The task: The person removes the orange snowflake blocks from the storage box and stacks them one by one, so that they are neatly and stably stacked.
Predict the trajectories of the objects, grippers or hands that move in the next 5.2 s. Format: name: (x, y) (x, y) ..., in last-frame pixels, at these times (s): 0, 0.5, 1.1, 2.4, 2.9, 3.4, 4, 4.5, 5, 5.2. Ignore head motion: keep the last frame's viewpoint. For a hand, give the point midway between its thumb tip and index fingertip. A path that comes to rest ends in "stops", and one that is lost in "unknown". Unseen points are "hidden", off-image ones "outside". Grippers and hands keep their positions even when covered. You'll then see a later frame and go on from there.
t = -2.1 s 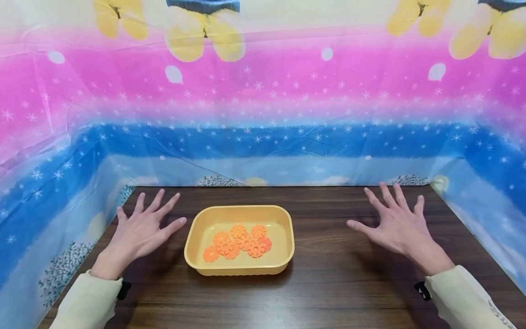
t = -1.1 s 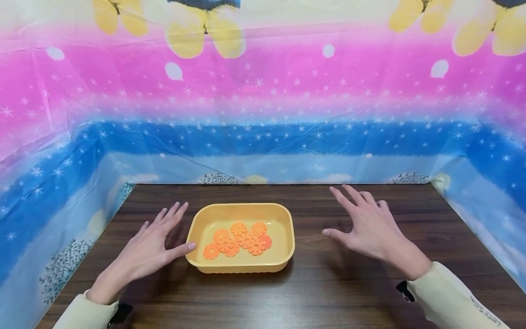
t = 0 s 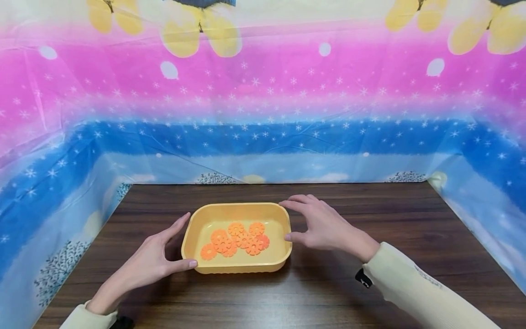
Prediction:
right hand: (276, 218) (256, 225) (247, 231) (249, 241) (250, 242) (248, 242) (246, 240) stops

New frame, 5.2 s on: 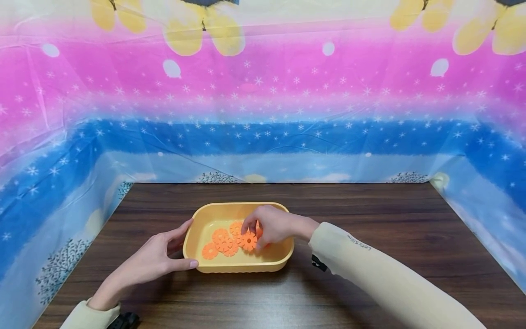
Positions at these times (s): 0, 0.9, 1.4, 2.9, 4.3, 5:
orange snowflake block: (248, 241) (272, 218) (294, 214) (343, 224) (340, 228) (338, 228)
right hand: (246, 239) (267, 217) (289, 213) (336, 221) (332, 224) (329, 226)

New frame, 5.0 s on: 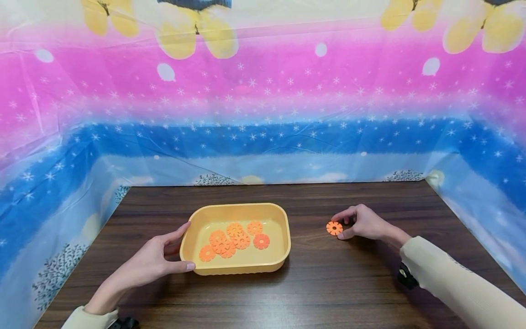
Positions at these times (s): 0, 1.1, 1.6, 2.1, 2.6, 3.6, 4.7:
right hand: (326, 225) (327, 225) (322, 221) (305, 220) (281, 219) (243, 230) (238, 236)

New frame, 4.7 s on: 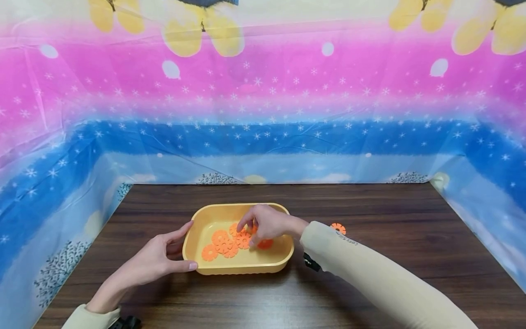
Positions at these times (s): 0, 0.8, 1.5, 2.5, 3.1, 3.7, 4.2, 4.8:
orange snowflake block: (244, 240) (244, 240) (245, 240) (245, 242) (245, 240) (248, 233) (260, 224) (288, 221)
right hand: (241, 236) (241, 238) (241, 238) (241, 240) (241, 238) (244, 231) (255, 225) (280, 220)

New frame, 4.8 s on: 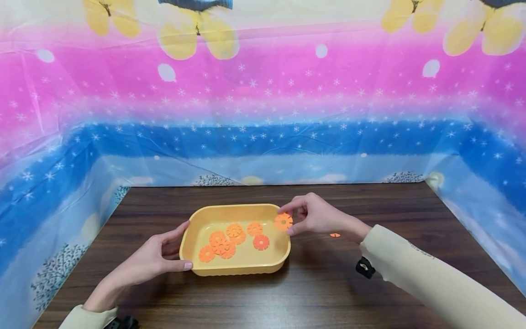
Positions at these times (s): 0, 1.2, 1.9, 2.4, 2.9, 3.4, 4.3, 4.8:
orange snowflake block: (284, 221) (333, 224) (334, 228) stops
right hand: (276, 220) (324, 221) (326, 226) stops

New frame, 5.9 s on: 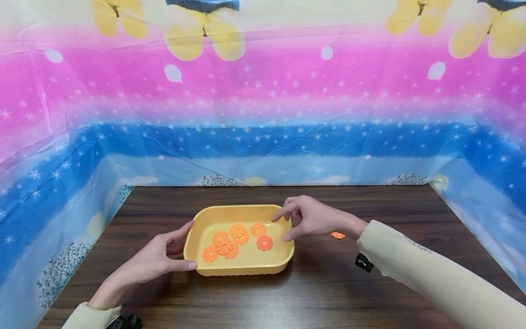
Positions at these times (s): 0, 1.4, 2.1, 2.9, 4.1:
darker orange snowflake block: (265, 243) (264, 243) (259, 247) (253, 249) (252, 250)
right hand: (273, 228) (256, 236) (250, 239) (250, 245) (249, 245)

